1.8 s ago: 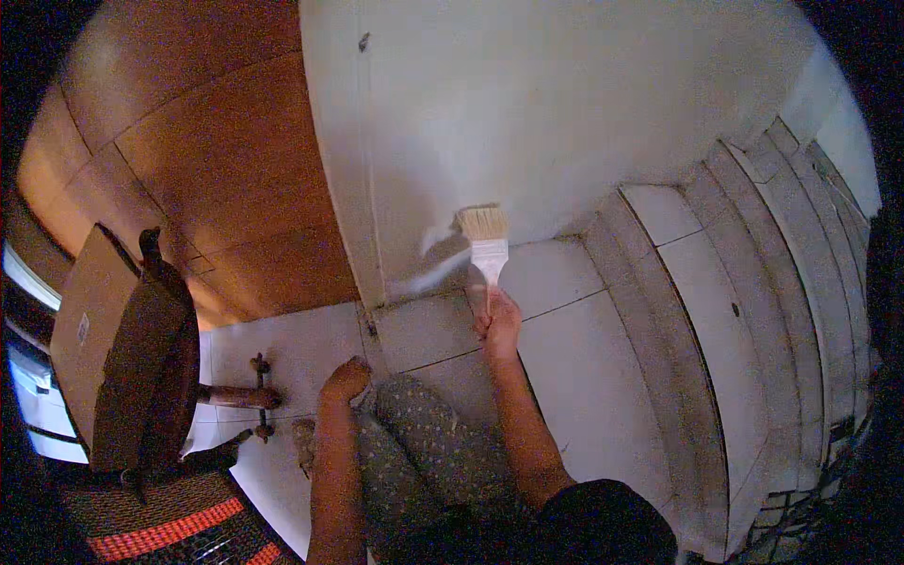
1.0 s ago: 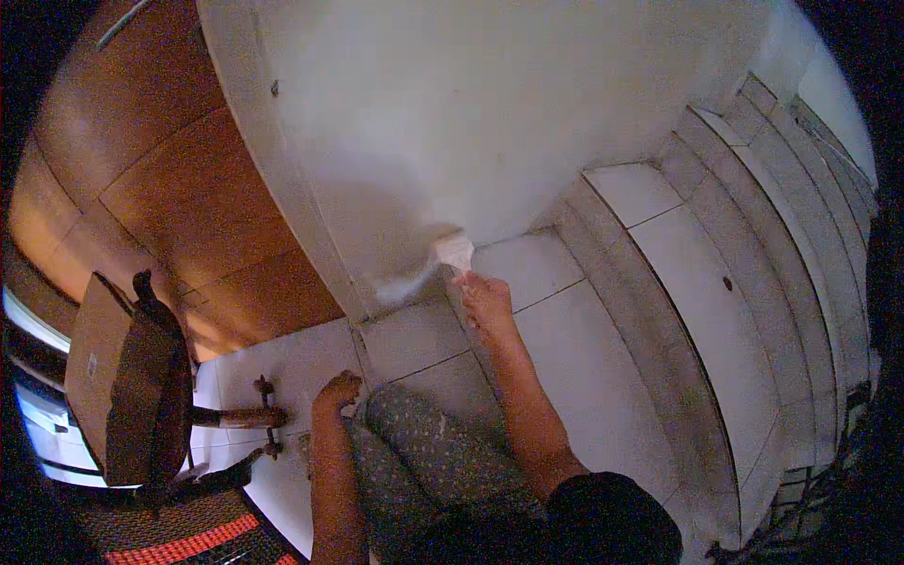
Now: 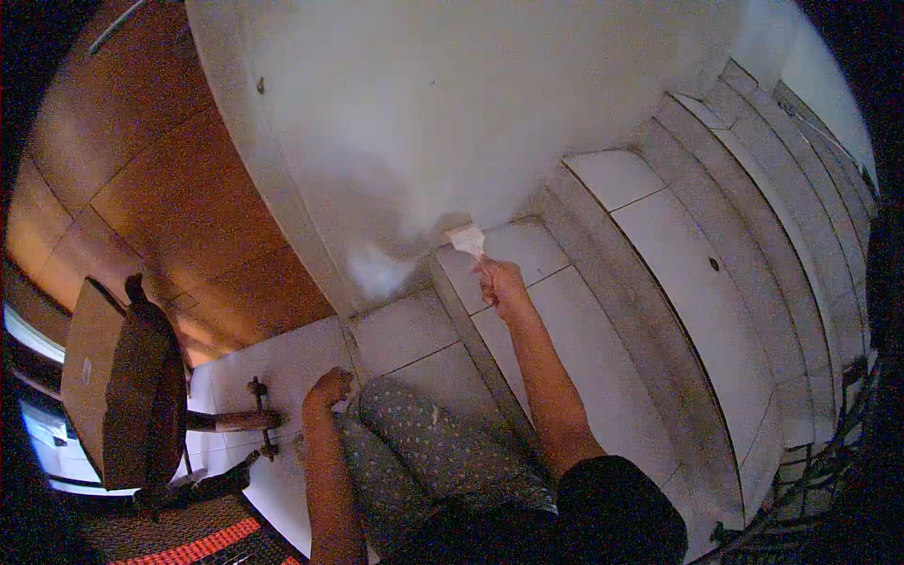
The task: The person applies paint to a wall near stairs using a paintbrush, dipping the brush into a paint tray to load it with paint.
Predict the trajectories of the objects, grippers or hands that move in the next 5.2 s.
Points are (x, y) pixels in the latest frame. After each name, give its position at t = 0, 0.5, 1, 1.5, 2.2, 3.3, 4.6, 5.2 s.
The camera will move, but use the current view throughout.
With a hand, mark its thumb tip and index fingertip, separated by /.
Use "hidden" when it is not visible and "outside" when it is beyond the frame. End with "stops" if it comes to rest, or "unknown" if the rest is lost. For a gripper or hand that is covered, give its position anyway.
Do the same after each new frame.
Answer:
white-handled paintbrush: (468, 240) (490, 252) (477, 214) (455, 226) (503, 146) (517, 170) (522, 154) (521, 221)
right hand: (483, 256)/(477, 271) (504, 267)/(497, 281) (499, 235)/(486, 253) (479, 247)/(470, 265) (524, 186)/(504, 201) (537, 199)/(543, 210) (543, 195)/(539, 204) (545, 267)/(542, 248)

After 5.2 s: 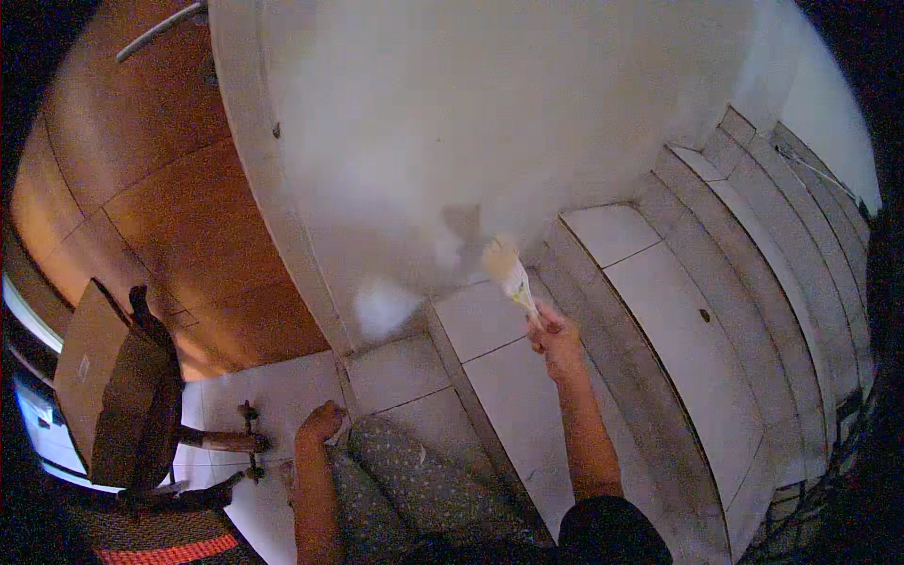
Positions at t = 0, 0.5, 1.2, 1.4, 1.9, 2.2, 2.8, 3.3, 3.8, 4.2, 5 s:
white-handled paintbrush: (514, 280) (559, 261) (484, 239) (471, 256) (485, 234) (486, 265) (475, 259) (496, 261) (471, 271) (497, 254) (503, 248)
left hand: (340, 413)/(335, 415) (361, 410)/(362, 408) (344, 413)/(339, 410) (341, 411)/(337, 415) (344, 415)/(341, 412) (340, 417)/(336, 413) (340, 410)/(334, 412) (350, 409)/(352, 408) (340, 411)/(339, 413) (345, 410)/(343, 408) (349, 411)/(353, 403)
right hand: (534, 324)/(533, 305) (527, 304)/(546, 295) (456, 275)/(465, 266) (458, 297)/(458, 295) (477, 269)/(475, 270) (483, 298)/(488, 292) (493, 289)/(498, 261) (517, 284)/(515, 259) (494, 288)/(492, 263) (506, 281)/(502, 270) (523, 284)/(525, 259)

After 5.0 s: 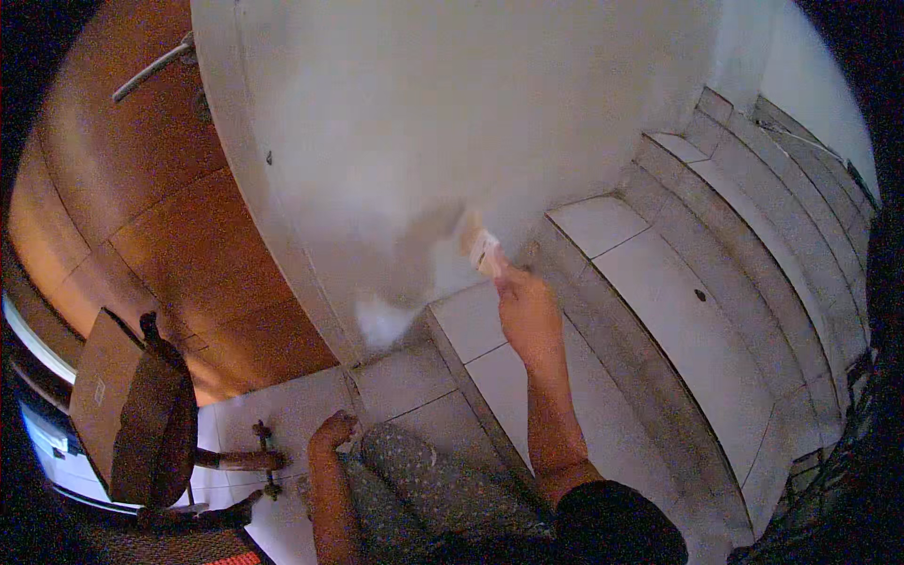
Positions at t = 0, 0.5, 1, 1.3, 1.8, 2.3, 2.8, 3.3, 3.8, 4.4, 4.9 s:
white-handled paintbrush: (483, 249) (461, 273) (502, 232) (505, 248) (494, 165) (442, 297) (394, 273) (421, 299) (433, 321) (470, 306) (457, 304)
left hand: (354, 425)/(357, 416) (353, 423)/(349, 427) (350, 422)/(347, 424) (353, 424)/(351, 425) (348, 419)/(346, 425) (357, 424)/(357, 420) (347, 423)/(344, 427) (357, 425)/(354, 430) (342, 432)/(343, 433) (353, 401)/(352, 406) (350, 406)/(348, 412)
right hand: (507, 281)/(506, 257) (486, 296)/(482, 277) (516, 261)/(516, 245) (519, 269)/(516, 259) (524, 213)/(517, 193) (457, 318)/(455, 311) (414, 308)/(417, 291) (436, 306)/(415, 325) (449, 341)/(438, 351) (486, 331)/(476, 337) (473, 327)/(466, 333)

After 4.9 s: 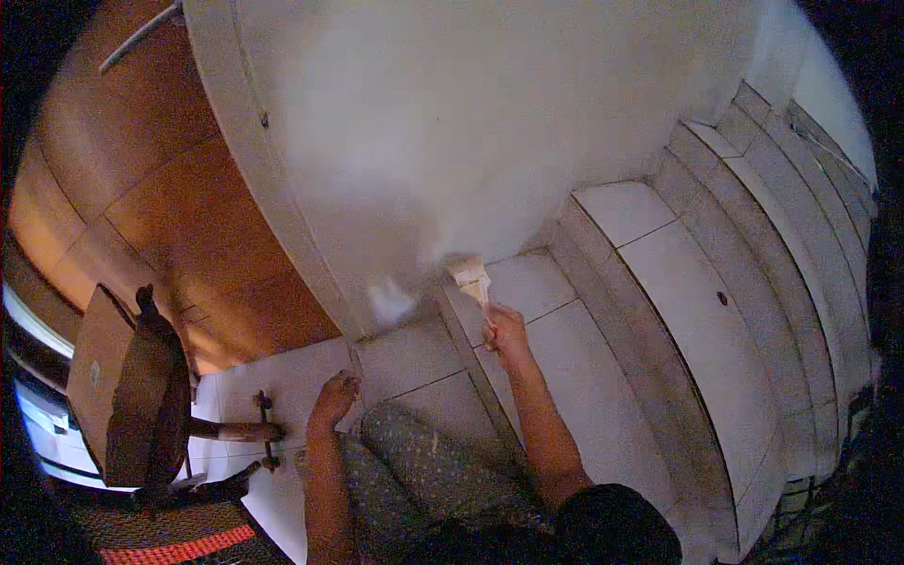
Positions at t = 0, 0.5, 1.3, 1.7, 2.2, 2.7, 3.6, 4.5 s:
white-handled paintbrush: (473, 282) (457, 313) (450, 335) (446, 360) (429, 362) (444, 330) (421, 334) (733, 509)
left hand: (355, 379)/(353, 385) (366, 384)/(363, 387) (374, 384)/(377, 375) (466, 406)/(464, 387) (457, 391)/(464, 389) (431, 358)/(433, 360) (379, 398)/(386, 383) outside
right hand: (488, 307)/(481, 314) (462, 339)/(461, 345) (462, 374)/(463, 369) (473, 404)/(464, 408) (497, 409)/(497, 400) (523, 440)/(541, 403) (430, 436)/(431, 436) outside

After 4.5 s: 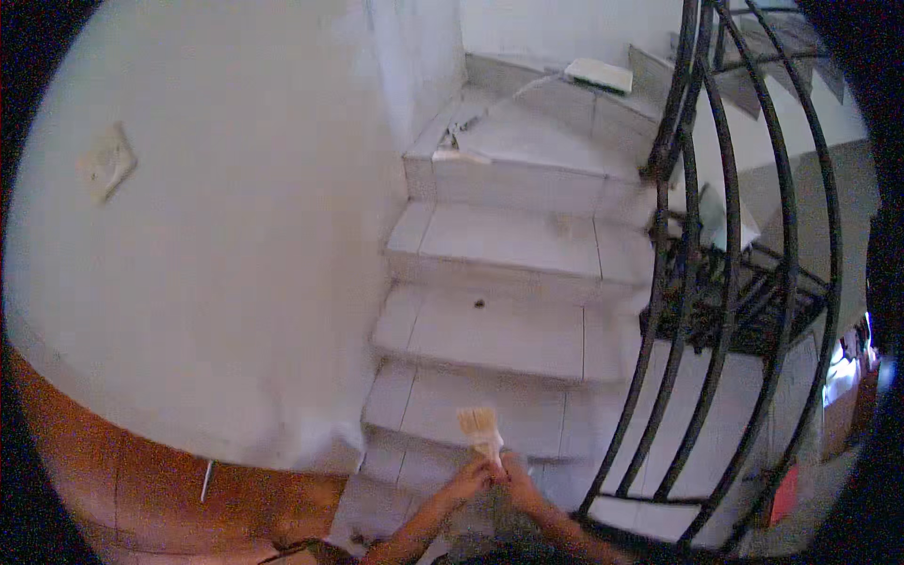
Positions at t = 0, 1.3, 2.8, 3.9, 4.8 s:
white-handled paintbrush: (486, 441) (564, 166) (610, 74) (602, 75) (591, 54)
left hand: (497, 469)/(503, 468) (470, 161)/(475, 172) (557, 174)/(520, 158) (554, 174)/(517, 161) (539, 173)/(515, 155)
right hand: (494, 474)/(493, 467) (588, 183)/(590, 191) (615, 72)/(616, 76) (610, 75)/(611, 78) (604, 56)/(601, 63)

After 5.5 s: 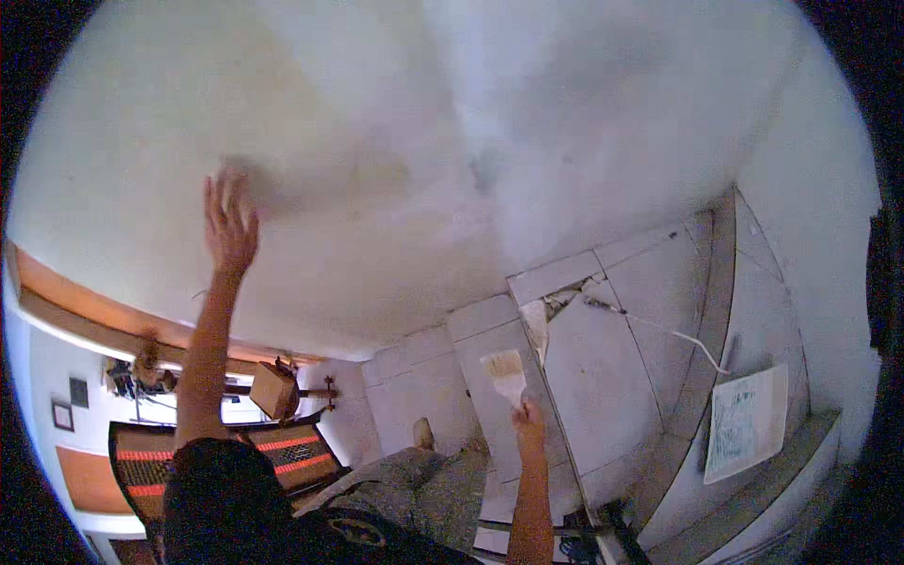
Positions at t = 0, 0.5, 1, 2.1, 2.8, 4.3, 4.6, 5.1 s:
white-handled paintbrush: (508, 383) (429, 285) (404, 236) (412, 224) (426, 215) (416, 168) (435, 172) (443, 178)
left hand: (256, 209)/(247, 182) (243, 233)/(231, 208) stops
right hand: (516, 410)/(520, 399) (441, 305)/(447, 309) (415, 256)/(416, 264) (422, 243)/(426, 250) (431, 232)/(452, 237) (425, 192)/(451, 190) (442, 190)/(468, 194) (448, 200)/(474, 203)

